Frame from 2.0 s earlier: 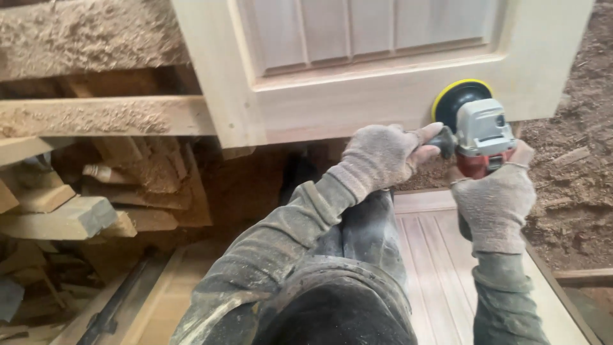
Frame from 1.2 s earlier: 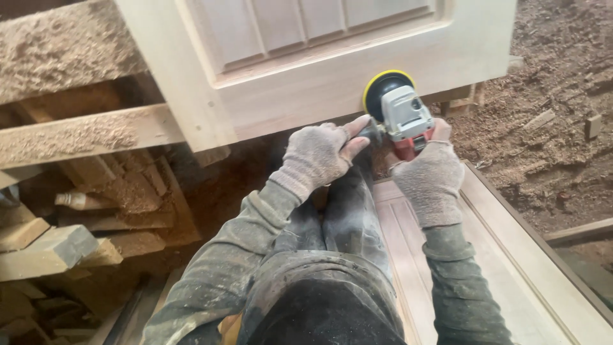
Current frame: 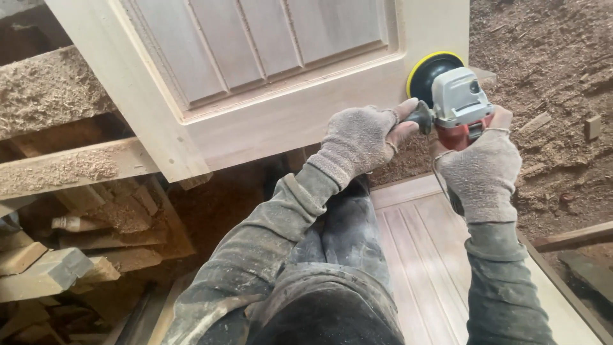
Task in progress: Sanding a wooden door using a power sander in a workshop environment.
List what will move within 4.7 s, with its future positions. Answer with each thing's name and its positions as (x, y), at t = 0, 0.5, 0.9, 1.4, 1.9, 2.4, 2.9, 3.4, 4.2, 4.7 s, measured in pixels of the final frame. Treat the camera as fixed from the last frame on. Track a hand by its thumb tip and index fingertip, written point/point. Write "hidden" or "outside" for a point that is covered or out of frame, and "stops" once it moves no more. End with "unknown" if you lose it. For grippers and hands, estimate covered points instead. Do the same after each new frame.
grey and red power sander with yellow-rimmed disc: (460, 111) (252, 149) (144, 176) (198, 170) (196, 200) (195, 204) (199, 199) (330, 164) (349, 123) (157, 161)
left hand: (411, 127)/(413, 101) (218, 179)/(221, 153) (125, 208)/(125, 183) (163, 194)/(168, 169) (163, 225)/(167, 202) (165, 231)/(168, 207) (174, 226)/(176, 203) (290, 187)/(295, 162) (308, 147)/(312, 120) (139, 197)/(137, 172)
right hand: (433, 135)/(483, 119) (259, 174)/(282, 147) (160, 200)/(169, 173) (220, 196)/(227, 169) (210, 224)/(224, 200) (207, 229)/(220, 205) (213, 228)/(224, 202) (329, 195)/(355, 166) (343, 153)/(379, 127) (177, 189)/(187, 157)

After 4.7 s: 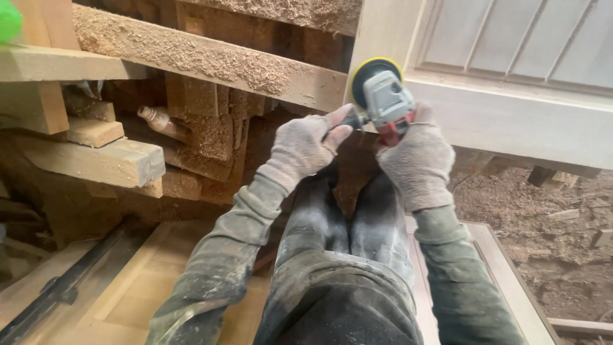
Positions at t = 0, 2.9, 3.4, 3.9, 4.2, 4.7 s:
grey and red power sander with yellow-rimmed disc: (387, 104) hidden hidden hidden outside hidden
left hand: (346, 130)/(351, 105) outside/(561, 129) outside outside outside outside

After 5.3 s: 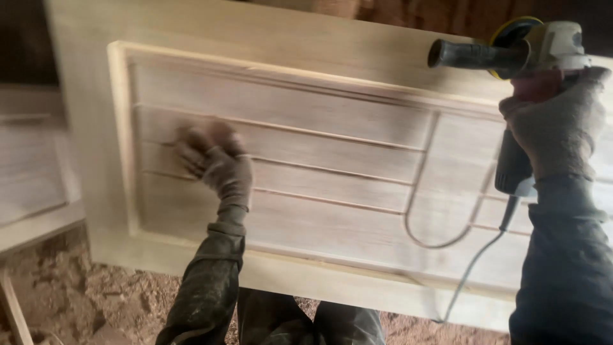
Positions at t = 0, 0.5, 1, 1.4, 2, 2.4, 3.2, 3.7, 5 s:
grey and red power sander with yellow-rimmed disc: (538, 77) (290, 28) outside outside (330, 32) (523, 72) (347, 83) (103, 42) (518, 121)
left hand: (221, 138)/(184, 134) (85, 170)/(60, 166) (92, 168)/(57, 168) (92, 167)/(60, 167) (88, 171)/(70, 167) (100, 171)/(74, 168) (101, 169)/(70, 170) (87, 171)/(49, 172) (99, 172)/(68, 169)
right hand: (533, 76)/(563, 74) (290, 58)/(307, 17) (121, 23)/outside (80, 16)/outside (322, 64)/(353, 32) (490, 96)/(542, 76) (333, 109)/(361, 89) (121, 73)/(112, 35) (480, 137)/(540, 131)

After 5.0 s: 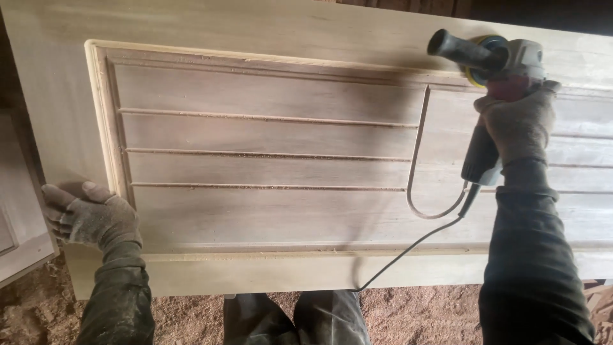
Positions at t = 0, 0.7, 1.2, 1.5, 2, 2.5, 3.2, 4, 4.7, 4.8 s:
grey and red power sander with yellow-rimmed disc: (508, 80) (192, 32) (18, 12) (176, 20) (483, 48) outside (523, 78) outside (577, 92) (569, 93)
left hand: (83, 186)/(43, 188) (66, 186)/(16, 192) (71, 185)/(25, 189) (66, 187)/(28, 188) (332, 149)/(298, 127) (433, 164)/(395, 124) (432, 171)/(389, 125) (428, 170)/(394, 123) (429, 169)/(394, 122) (432, 169)/(399, 122)
right hand: (475, 100)/(527, 87) (199, 66)/(214, 28) (49, 49)/outside (180, 51)/(196, 8) (469, 74)/(507, 52) (606, 83)/outside (516, 110)/(545, 88) outside (568, 121)/(598, 101) (562, 120)/(592, 99)

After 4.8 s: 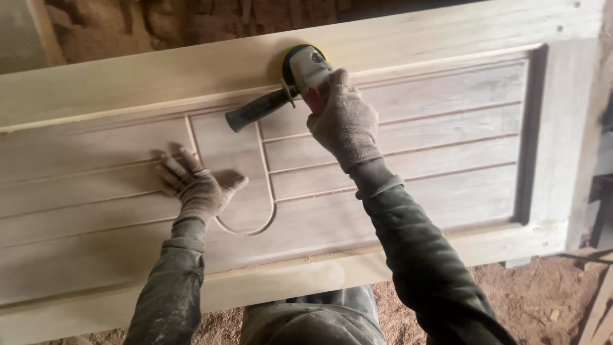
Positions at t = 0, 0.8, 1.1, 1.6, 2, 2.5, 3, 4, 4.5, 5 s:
grey and red power sander with yellow-rimmed disc: (312, 86) (608, 50) outside outside (598, 8) outside (541, 16) (189, 94) (280, 82) (297, 84)
left hand: (245, 182)/(181, 147) (233, 172)/(170, 158) (233, 173)/(170, 160) (232, 171)/(168, 159) (233, 173)/(167, 163) (229, 176)/(167, 162) (247, 174)/(188, 163) (248, 174)/(175, 153) (241, 178)/(177, 154) (241, 177)/(172, 153)
right hand: (320, 114)/(340, 87) (584, 70)/outside (587, 77)/outside (587, 63)/outside (588, 21)/outside (592, 39)/outside (515, 44)/(526, 39) (195, 110)/(208, 84) (280, 112)/(296, 81) (297, 113)/(315, 81)

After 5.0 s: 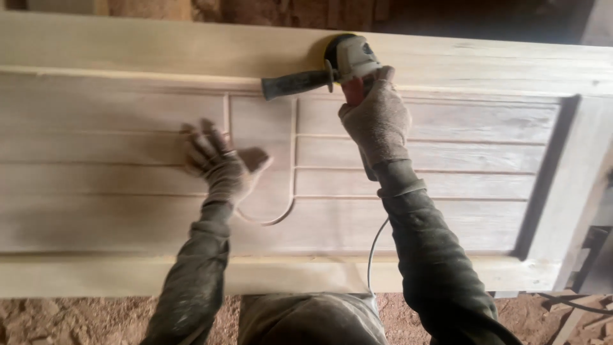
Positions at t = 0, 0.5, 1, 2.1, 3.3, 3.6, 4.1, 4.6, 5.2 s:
grey and red power sander with yellow-rimmed disc: (353, 79) (553, 76) outside (552, 316) outside (591, 226) (548, 313) (579, 299) (583, 294)
left hand: (269, 161)/(207, 123) (261, 162)/(203, 129) (257, 161)/(195, 133) (540, 293)/(531, 271) (578, 136)/(560, 123) (557, 216)/(542, 199) (529, 300)/(520, 281) (560, 285)/(550, 267) (564, 280)/(554, 264)
right hand: (347, 107)/(372, 79) (535, 100)/(574, 85) outside (511, 320)/(544, 330) (597, 156)/(612, 165) (561, 237)/(601, 237) (520, 316)/(553, 322) (547, 303)/(580, 309) (552, 300)/(587, 306)

